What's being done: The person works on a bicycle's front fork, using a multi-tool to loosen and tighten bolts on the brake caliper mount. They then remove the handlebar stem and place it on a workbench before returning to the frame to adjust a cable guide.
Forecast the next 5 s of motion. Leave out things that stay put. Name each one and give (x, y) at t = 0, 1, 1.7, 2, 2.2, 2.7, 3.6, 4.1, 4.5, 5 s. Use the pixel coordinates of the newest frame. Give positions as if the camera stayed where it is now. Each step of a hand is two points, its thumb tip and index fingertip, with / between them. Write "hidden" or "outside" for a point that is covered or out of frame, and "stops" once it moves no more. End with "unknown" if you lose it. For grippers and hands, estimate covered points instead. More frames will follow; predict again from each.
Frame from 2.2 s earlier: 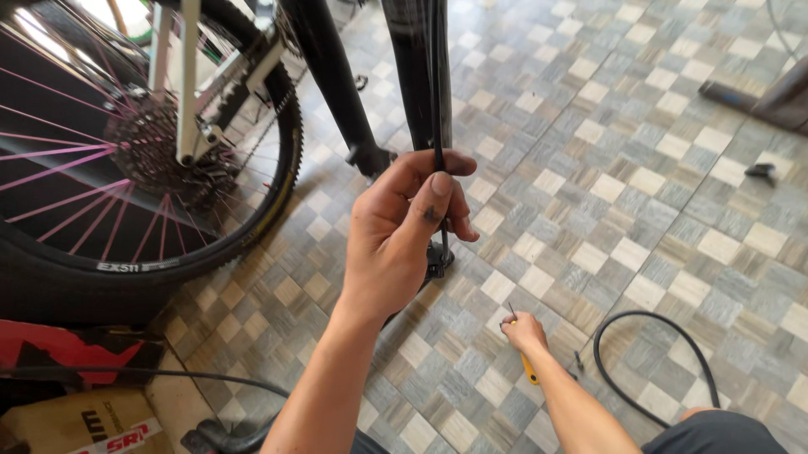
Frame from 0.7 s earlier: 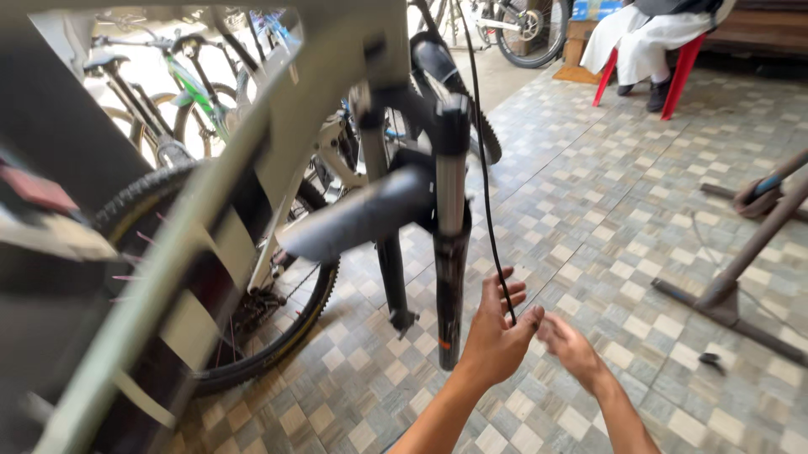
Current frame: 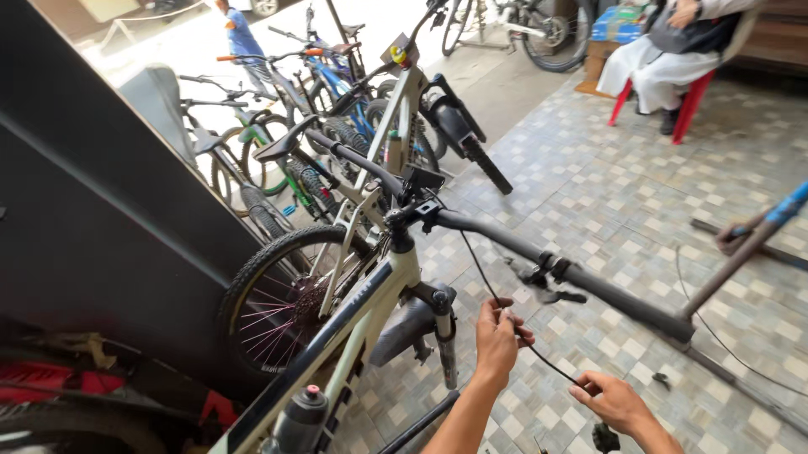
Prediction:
black brake hose with lever and caliper: (511, 325) (455, 287) (403, 206) (406, 199) (417, 178) (452, 87) (445, 180) (532, 129) (482, 120) (519, 130)
black bicycle handlebar with stem and fork: (429, 214) (429, 214) (429, 214) (376, 213) (399, 210) (423, 157) (396, 144) (453, 185) (452, 123) (438, 110)
left hand: (506, 310)/(510, 303) (480, 311)/(483, 306) (410, 241)/(419, 242) (453, 235)/(402, 256) (473, 254)/(438, 263) (509, 219)/(469, 201) (485, 182)/(466, 183) (487, 135)/(473, 142) (436, 126)/(426, 136) (391, 150)/(382, 166)
right hand: (573, 388)/(580, 386) (506, 266)/(491, 260) (420, 195)/(415, 194) (404, 193)/(403, 195) (418, 168)/(410, 176) (454, 77)/(455, 94) (318, 141)/(285, 138) (338, 175)/(328, 176) (397, 118)/(359, 138) (402, 105)/(362, 129)

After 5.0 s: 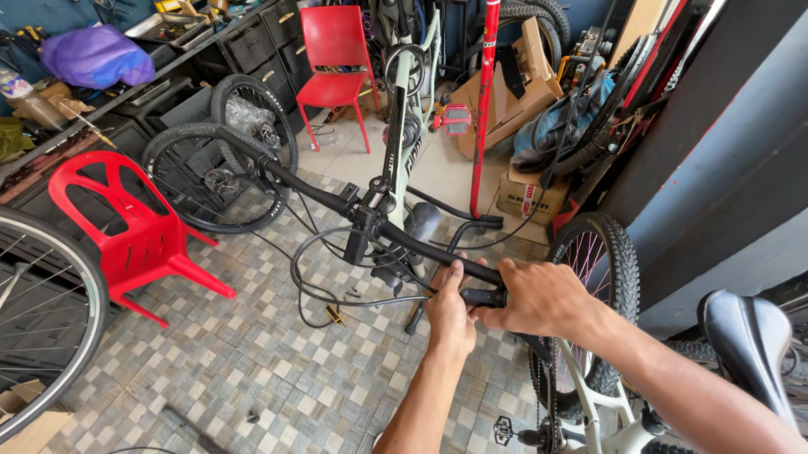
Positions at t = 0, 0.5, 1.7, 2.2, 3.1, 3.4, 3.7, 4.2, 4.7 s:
black brake hose with lever and caliper: (303, 288) (374, 227) (356, 214) (405, 284) (360, 308) (352, 318) (351, 323) (349, 324) (337, 334)
black bicycle handlebar with stem and fork: (366, 219) (377, 219) (377, 231) (380, 227) (393, 223) (395, 226) (394, 216) (388, 217) (386, 215)
left hand: (456, 263)/(462, 252) (460, 275)/(468, 270) (464, 278)/(468, 282) (463, 277)/(469, 279) (470, 278)/(480, 271) (462, 271)/(471, 277) (444, 263)/(456, 272) (437, 266)/(450, 272) (436, 261)/(442, 279)
right hand: (478, 321)/(513, 274) (506, 278)/(508, 311) (553, 315)/(555, 345) (546, 366)/(559, 351) (555, 336)/(523, 323) (562, 346)/(535, 333) (538, 371)/(536, 342) (547, 376)/(535, 338) (535, 383)/(519, 345)

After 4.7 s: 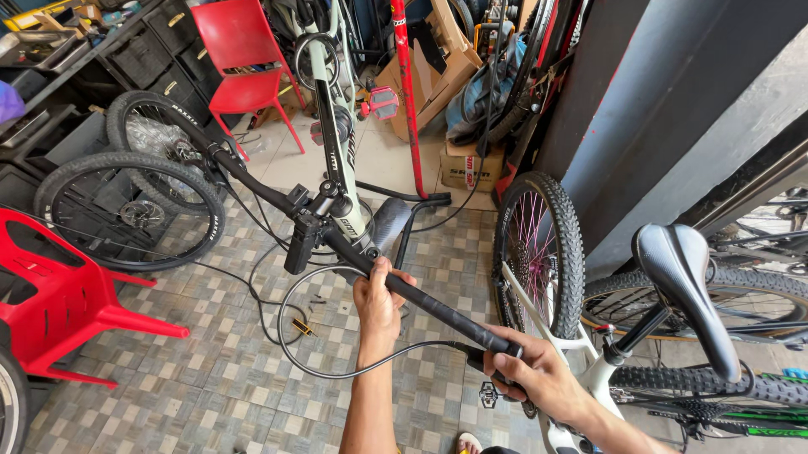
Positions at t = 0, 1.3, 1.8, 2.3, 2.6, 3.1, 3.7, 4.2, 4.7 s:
black brake hose with lever and caliper: (288, 356) (313, 365) (300, 361) (313, 375) (313, 382) (298, 413) (242, 425) (127, 414) (81, 341)
left hand: (382, 257)/(392, 274) (381, 263)/(392, 280) (383, 257)/(397, 275) (386, 267)/(397, 280) (375, 269)/(385, 283) (377, 268)/(387, 271) (329, 320)/(346, 331) (155, 388)/(161, 361) (127, 337)/(67, 309)
right hand: (496, 362)/(477, 326) (494, 401)/(480, 338) (500, 398)/(470, 389) (503, 397)/(474, 389) (534, 395)/(521, 378) outside (419, 452)/(399, 426) (248, 375)/(246, 374) (157, 304)/(156, 309)

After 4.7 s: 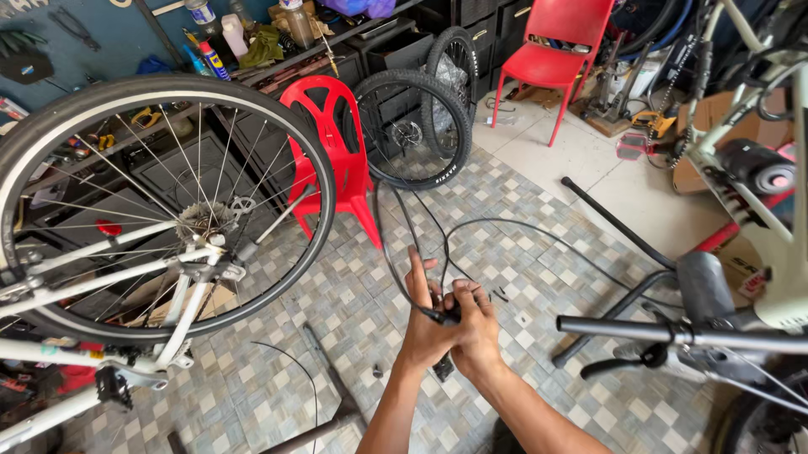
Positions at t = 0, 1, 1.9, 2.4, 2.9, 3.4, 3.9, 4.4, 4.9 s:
black brake hose with lever and caliper: (404, 288) (472, 80) outside outside outside outside outside outside outside
left hand: (474, 326)/(412, 254) (466, 35)/(470, 17) outside/(495, 3) outside outside outside outside outside outside
right hand: (462, 284)/(457, 286) (480, 131)/(483, 135) outside outside outside outside outside outside outside

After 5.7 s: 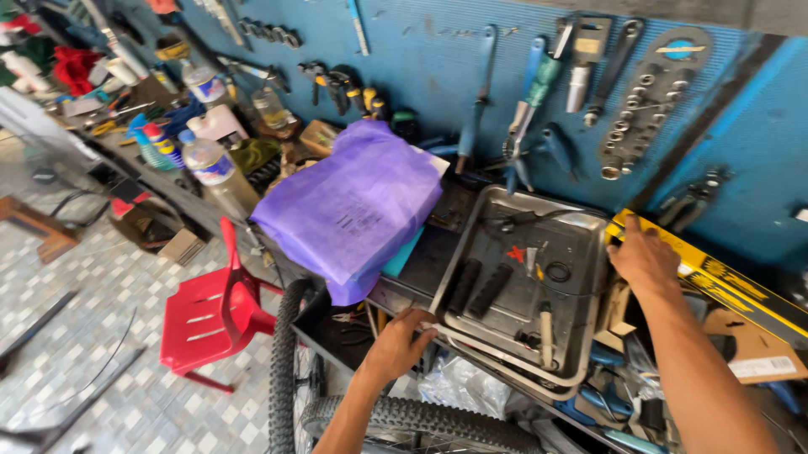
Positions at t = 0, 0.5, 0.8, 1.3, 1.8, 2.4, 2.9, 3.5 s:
left hand: (434, 330)/(434, 320) (334, 412)/(334, 409) outside outside outside unknown
right hand: (609, 248)/(631, 217) (366, 343)/(362, 302) outside outside outside outside outside outside

